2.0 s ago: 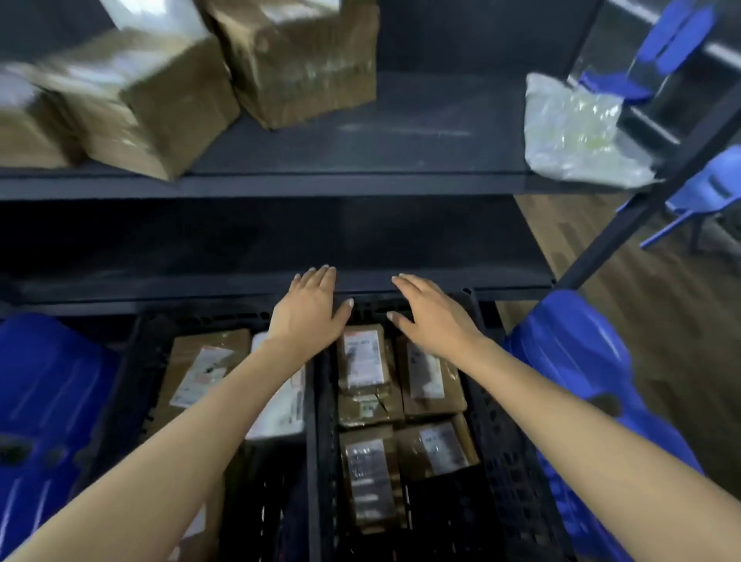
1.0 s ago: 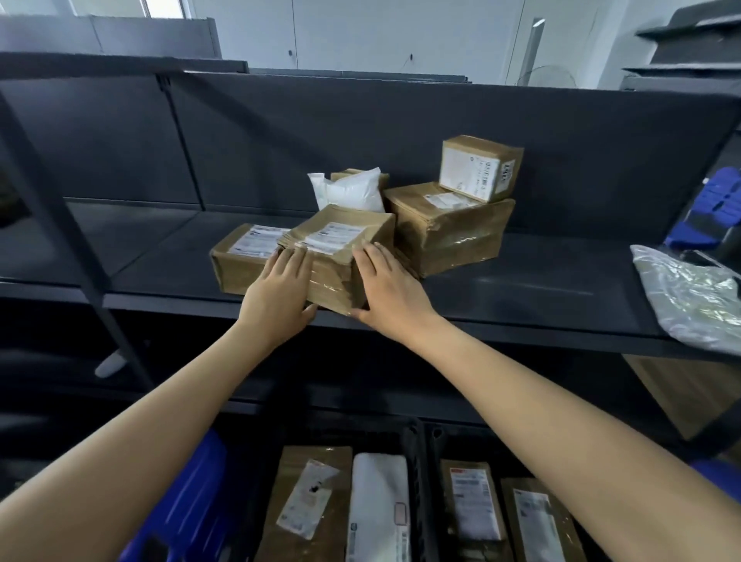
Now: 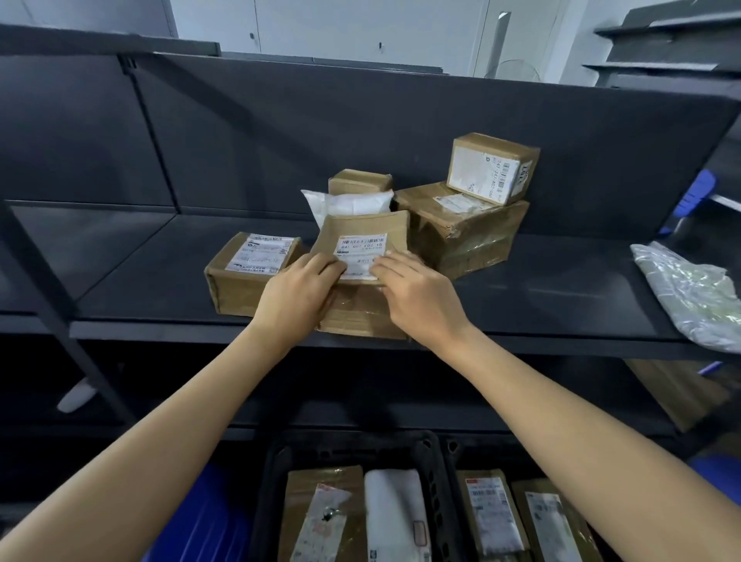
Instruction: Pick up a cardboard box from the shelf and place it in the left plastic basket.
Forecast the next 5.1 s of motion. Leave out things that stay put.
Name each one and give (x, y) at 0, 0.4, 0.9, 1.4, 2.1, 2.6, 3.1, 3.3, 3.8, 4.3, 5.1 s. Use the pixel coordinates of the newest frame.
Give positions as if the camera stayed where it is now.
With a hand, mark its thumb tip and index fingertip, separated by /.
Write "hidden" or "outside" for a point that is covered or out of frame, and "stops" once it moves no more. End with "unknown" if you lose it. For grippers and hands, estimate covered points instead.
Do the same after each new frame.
rectangular cardboard box with label: (361, 269) (394, 293) (459, 342) (503, 387) (516, 441) (563, 461) (486, 517) (426, 529) outside outside outside
left hand: (331, 289)/(339, 268) (346, 280)/(369, 284) (402, 342)/(438, 354) (458, 425)/(453, 388) (468, 463)/(444, 419) (515, 479)/(490, 441) (443, 519)/(422, 491) (388, 533)/(377, 511) outside outside outside
right hand: (390, 288)/(378, 270) (447, 316)/(434, 300) (526, 441)/(518, 345) (593, 422)/(540, 405) (595, 469)/(552, 447) (610, 469)/(593, 471) (515, 519)/(506, 524) (455, 529)/(444, 529) outside outside outside

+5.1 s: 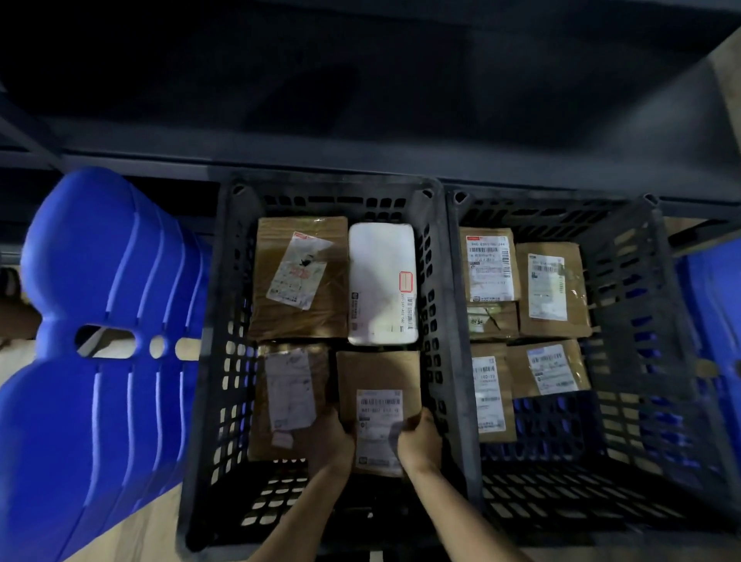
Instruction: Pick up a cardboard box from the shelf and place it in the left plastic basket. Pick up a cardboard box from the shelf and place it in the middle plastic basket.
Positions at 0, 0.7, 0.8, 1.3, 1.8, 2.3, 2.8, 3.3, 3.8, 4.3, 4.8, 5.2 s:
left hand: (346, 419)/(343, 414) (362, 416)/(351, 402) (369, 417)/(360, 405) (362, 410)/(361, 376) (360, 334)/(344, 264) outside outside outside outside unknown
right hand: (412, 427)/(414, 414) (404, 406)/(417, 385) (398, 416)/(404, 384) (403, 408)/(393, 378) (399, 337)/(402, 272) (360, 14)/outside outside outside outside unknown

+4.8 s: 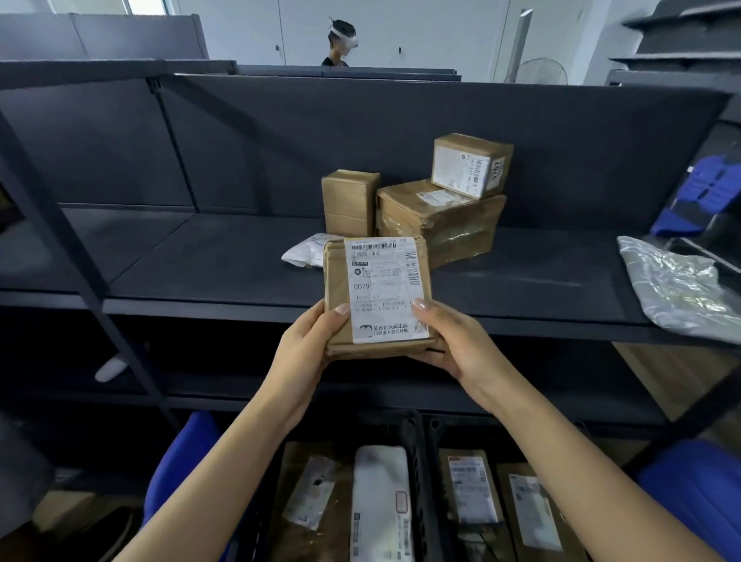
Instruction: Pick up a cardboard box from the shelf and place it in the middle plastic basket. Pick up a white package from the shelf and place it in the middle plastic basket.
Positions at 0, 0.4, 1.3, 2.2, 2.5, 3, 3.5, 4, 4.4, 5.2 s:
small square cardboard box with label: (379, 297) (406, 325) (549, 477) outside outside outside outside stops
left hand: (348, 308)/(361, 299) (378, 340)/(378, 321) (520, 477)/(506, 465) outside outside outside outside (558, 438)/(526, 390) (583, 360)/(556, 311) (681, 329)/(684, 294)
right hand: (415, 306)/(394, 297) (433, 345)/(426, 320) (583, 492)/(574, 465) outside outside outside outside/(573, 558) (582, 448)/(588, 405) (634, 358)/(647, 314) (716, 348)/(718, 307)

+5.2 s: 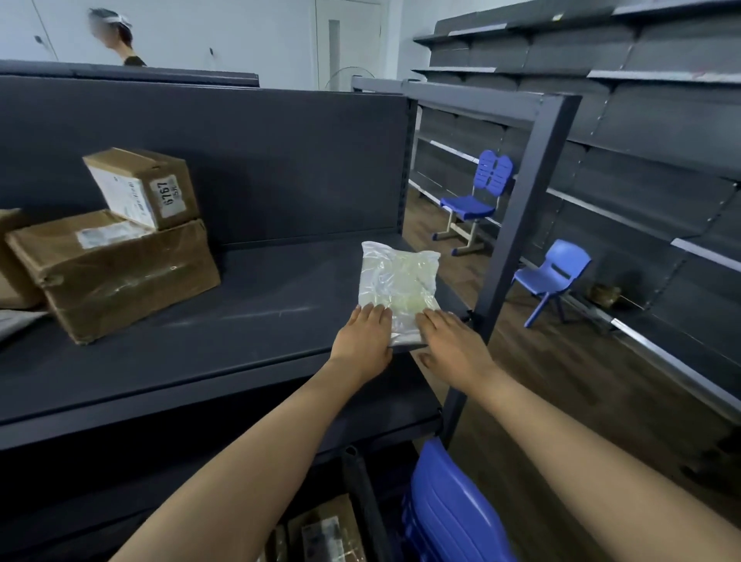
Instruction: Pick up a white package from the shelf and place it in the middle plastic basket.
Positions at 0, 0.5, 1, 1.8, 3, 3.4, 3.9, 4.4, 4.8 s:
large white plastic package with red stamp: (398, 287) (394, 286) (325, 295) outside outside outside (269, 554) (281, 553) (281, 556)
left hand: (388, 340)/(388, 303) (381, 325)/(385, 300) (181, 348)/(149, 318) outside outside outside outside outside outside
right hand: (420, 352)/(417, 310) (431, 327)/(409, 301) (414, 312)/(404, 301) outside (327, 501)/(329, 501) outside/(324, 512) outside/(321, 547) outside/(319, 553) outside/(323, 557)

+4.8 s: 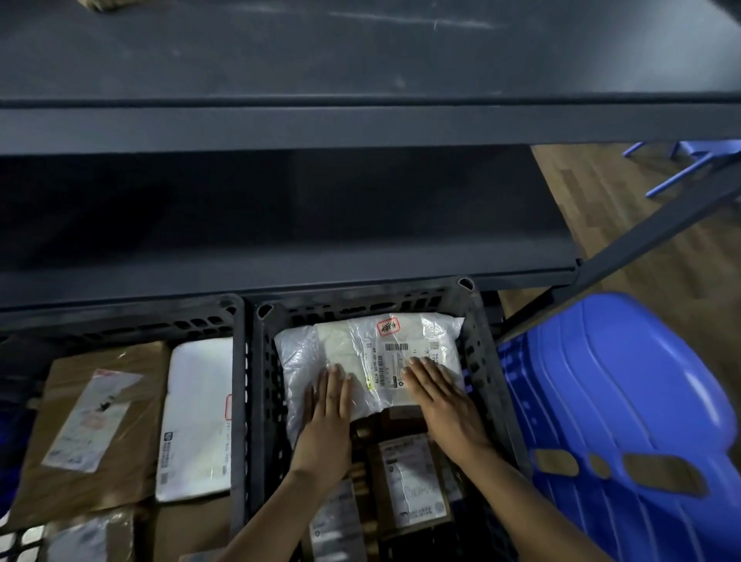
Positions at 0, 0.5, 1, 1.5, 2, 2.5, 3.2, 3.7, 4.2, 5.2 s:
large white plastic package with red stamp: (366, 365) (368, 365) (368, 366) (365, 424) stops
left hand: (343, 420)/(339, 370) (349, 383)/(313, 345) (350, 383)/(317, 338) (208, 352)/(162, 281) outside outside outside unknown
right hand: (442, 422)/(411, 377) (364, 376)/(368, 332) (363, 381)/(367, 331) (317, 349)/(332, 277) outside outside outside outside unknown

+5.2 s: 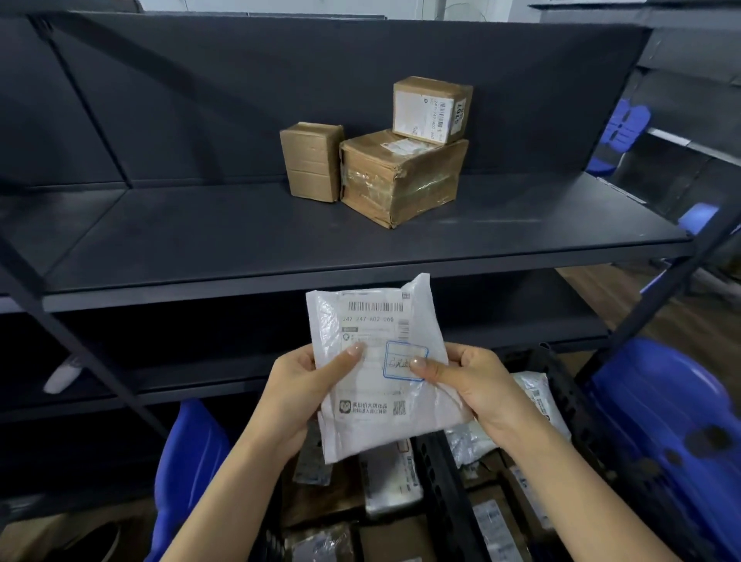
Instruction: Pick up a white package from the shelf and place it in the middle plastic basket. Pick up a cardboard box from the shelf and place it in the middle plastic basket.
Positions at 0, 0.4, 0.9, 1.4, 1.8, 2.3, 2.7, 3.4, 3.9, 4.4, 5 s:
small white mailer with blue stamp: (380, 369) (410, 380) (564, 448) (583, 529) (589, 553) (531, 516) (506, 502) (505, 502) (519, 512) (519, 512) hidden
left hand: (364, 352)/(365, 347) (387, 364)/(390, 364) (521, 446)/(518, 441) (540, 525)/(542, 524) (545, 552)/(552, 544) (497, 513)/(494, 508) (490, 508)/(460, 489) (500, 521)/(470, 499) (506, 453)/(480, 427) (465, 335)/(434, 290) (400, 225)/(378, 177)
right hand: (413, 363)/(405, 353) (453, 356)/(447, 366) (590, 428)/(583, 419) (598, 508)/(601, 515) (599, 529)/(604, 533) (545, 500)/(546, 505) (517, 487)/(520, 498) (512, 488)/(519, 484) (545, 445)/(531, 418) (496, 324)/(500, 273) (445, 196)/(470, 152)

